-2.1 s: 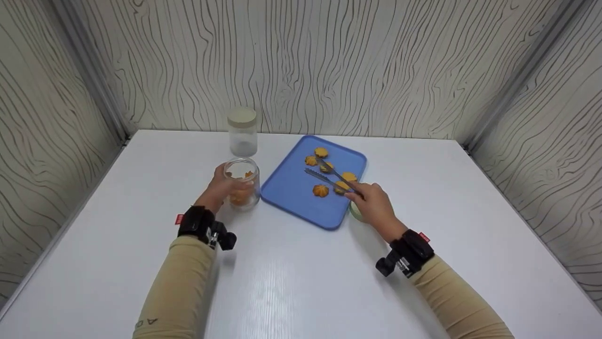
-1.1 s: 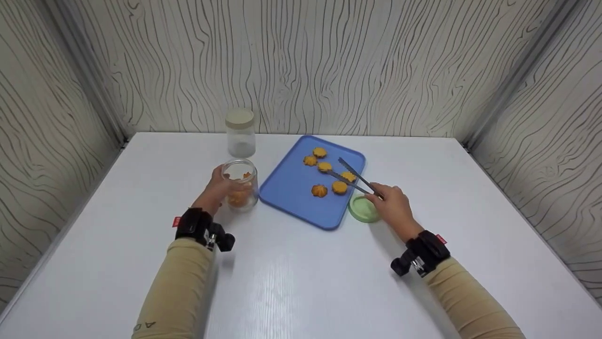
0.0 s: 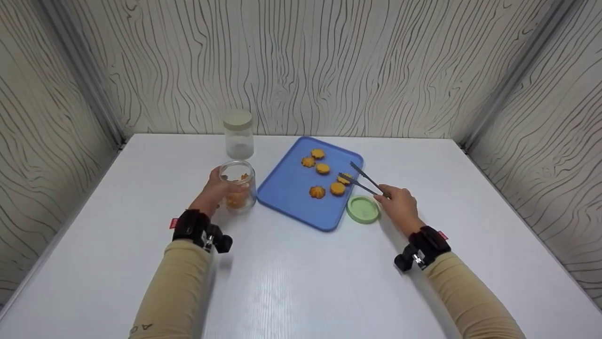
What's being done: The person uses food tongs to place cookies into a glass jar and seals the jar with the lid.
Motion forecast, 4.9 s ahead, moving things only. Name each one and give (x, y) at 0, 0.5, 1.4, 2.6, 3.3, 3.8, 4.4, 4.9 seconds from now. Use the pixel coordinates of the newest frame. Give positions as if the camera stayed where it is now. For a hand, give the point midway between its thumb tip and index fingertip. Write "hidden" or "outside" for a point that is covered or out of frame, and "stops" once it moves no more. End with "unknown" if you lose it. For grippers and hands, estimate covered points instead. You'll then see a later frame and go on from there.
green jar lid: (363, 209) (363, 209) (363, 209) (361, 209) (358, 210) (350, 200) (336, 194) (314, 188)
right hand: (384, 199) (385, 199) (387, 199) (362, 214) (358, 218) (352, 204) (338, 198) (316, 192)

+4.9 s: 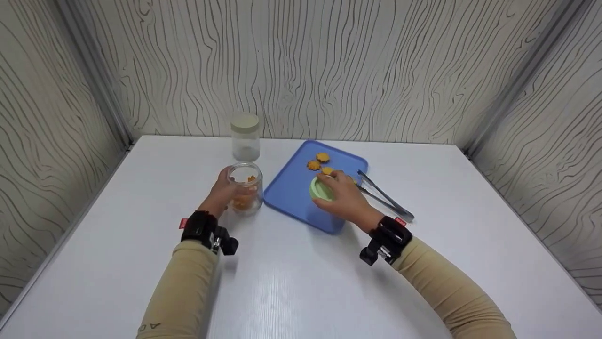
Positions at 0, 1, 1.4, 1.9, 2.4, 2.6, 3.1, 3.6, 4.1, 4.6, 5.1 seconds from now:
green jar lid: (323, 189) (291, 184) (279, 185) (267, 181) (261, 179) (258, 178) (252, 175) (247, 174) (242, 172) stops
right hand: (322, 195) (289, 191) (277, 191) (267, 190) (259, 188) (257, 187) (251, 186) (247, 185) (242, 182) stops

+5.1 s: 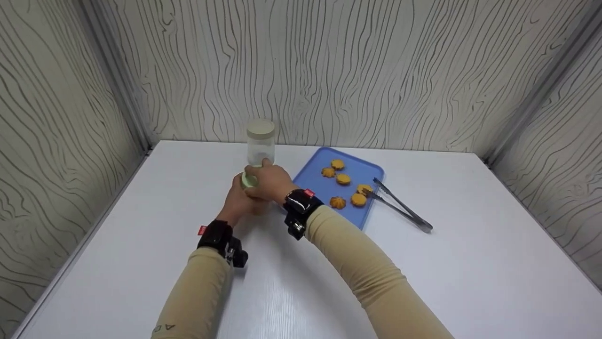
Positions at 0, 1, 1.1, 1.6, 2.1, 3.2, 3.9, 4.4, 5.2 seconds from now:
green jar lid: (255, 179) (254, 183) (254, 183) (253, 180) (254, 181) (250, 179) (248, 178) (221, 174) hidden
glass jar with cookies: (258, 196) (258, 199) (258, 199) (258, 199) (258, 199) (256, 200) (251, 197) (225, 191) hidden
left hand: (264, 192) (260, 195) (260, 195) (264, 194) (263, 194) (261, 194) (258, 193) (227, 190) unknown
right hand: (253, 188) (255, 195) (254, 195) (254, 186) (253, 187) (253, 183) (249, 184) (278, 181) unknown

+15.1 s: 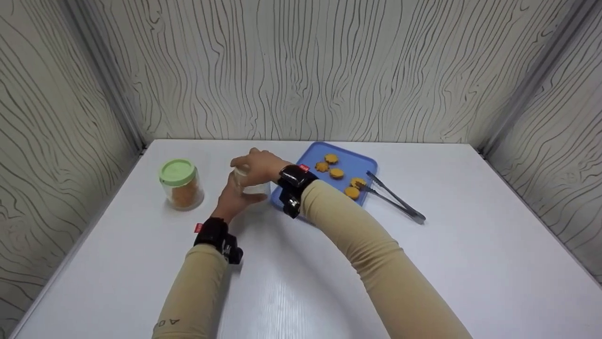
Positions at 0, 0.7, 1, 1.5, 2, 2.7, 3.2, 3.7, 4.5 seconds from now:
beige jar lid: (246, 169) (272, 161) (284, 162) (312, 174) (344, 184) (381, 211) (381, 221) stops
right hand: (243, 181) (270, 173) (280, 172) (309, 182) (339, 194) (376, 220) (375, 229) (380, 218) (405, 213)

